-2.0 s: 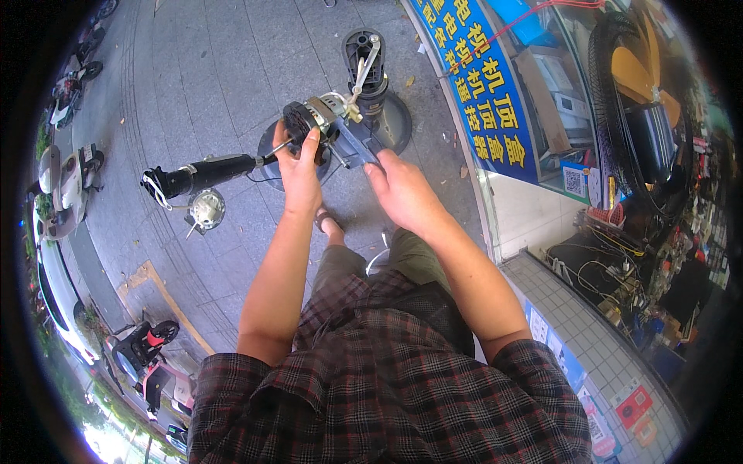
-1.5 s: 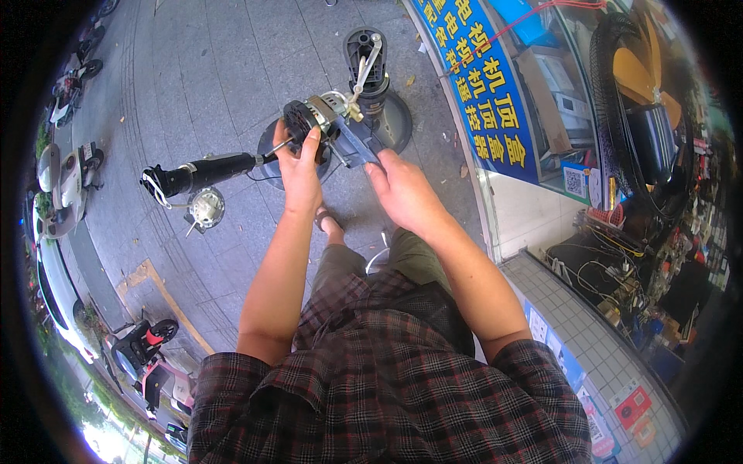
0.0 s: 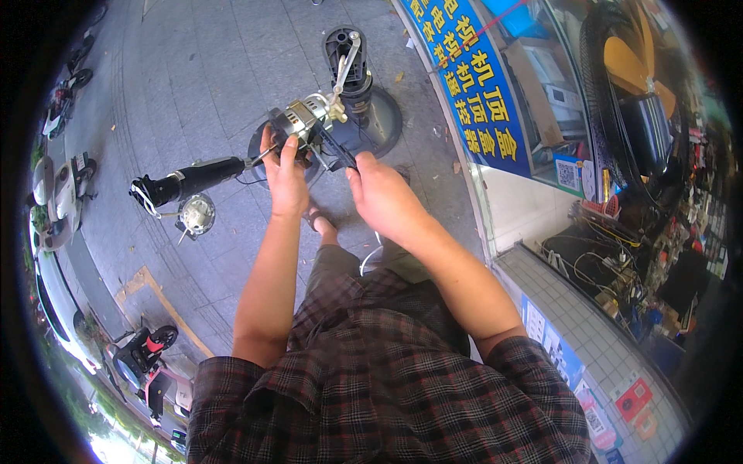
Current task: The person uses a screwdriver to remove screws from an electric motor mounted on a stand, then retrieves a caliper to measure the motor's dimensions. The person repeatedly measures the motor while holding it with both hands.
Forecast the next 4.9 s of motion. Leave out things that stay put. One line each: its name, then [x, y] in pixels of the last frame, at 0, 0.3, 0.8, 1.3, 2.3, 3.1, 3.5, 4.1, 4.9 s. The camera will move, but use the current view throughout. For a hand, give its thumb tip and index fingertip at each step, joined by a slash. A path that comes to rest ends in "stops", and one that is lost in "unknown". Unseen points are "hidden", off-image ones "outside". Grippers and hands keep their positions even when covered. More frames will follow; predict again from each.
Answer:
dark metal caliper: [344, 155] [342, 154] [357, 156] [351, 154] [359, 156] [355, 170] [350, 169] stops
left hand: [290, 138]/[272, 124] [290, 139]/[272, 123] [289, 146]/[272, 126] [296, 152]/[271, 128] stops
right hand: [350, 171]/[362, 171] [348, 171]/[359, 170] [361, 172]/[370, 169] [335, 167]/[327, 155] [353, 167]/[358, 155] [357, 184]/[370, 184] stops

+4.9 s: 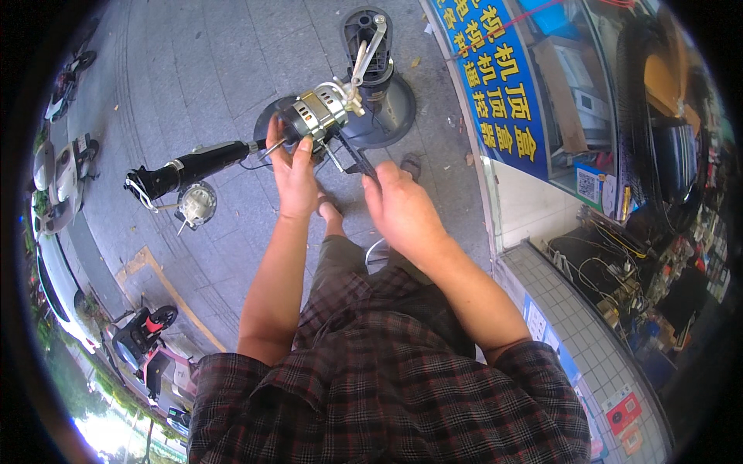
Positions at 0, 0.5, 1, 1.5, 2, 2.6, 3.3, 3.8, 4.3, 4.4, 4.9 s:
dark metal caliper: [363, 164] [362, 160] [363, 163] [360, 164] [363, 162] [374, 175] [360, 173] stops
right hand: [367, 182]/[382, 179] [367, 181]/[380, 177] [367, 181]/[384, 182] [362, 179]/[383, 181] [365, 180]/[382, 181] [381, 194]/[383, 190] [372, 193]/[375, 181] [370, 191]/[373, 177] stops

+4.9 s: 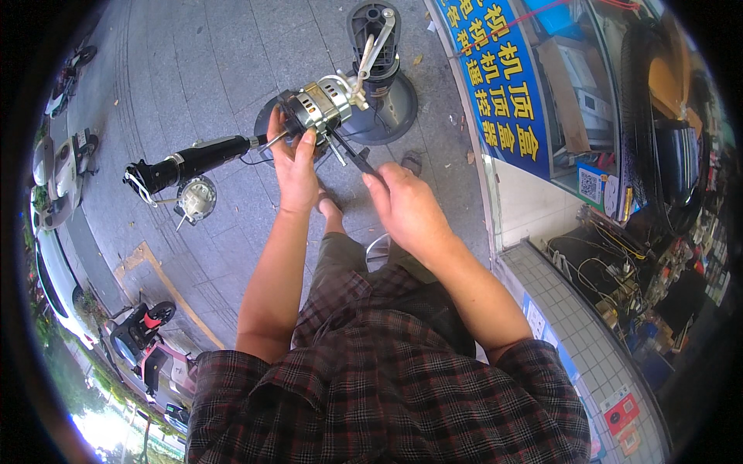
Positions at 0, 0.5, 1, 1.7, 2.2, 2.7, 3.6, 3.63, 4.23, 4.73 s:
dark metal caliper: [362, 165] [363, 166] [361, 180] [318, 187] [318, 180] stops
left hand: [308, 131]/[280, 108] [308, 132]/[279, 108] [293, 133]/[285, 110] [289, 125]/[307, 111] [293, 124]/[308, 109] unknown
right hand: [370, 182]/[384, 181] [372, 183]/[381, 184] [373, 194]/[363, 204] [329, 202]/[315, 223] [326, 194]/[315, 212] [329, 195]/[319, 215] [329, 192]/[318, 209] stops

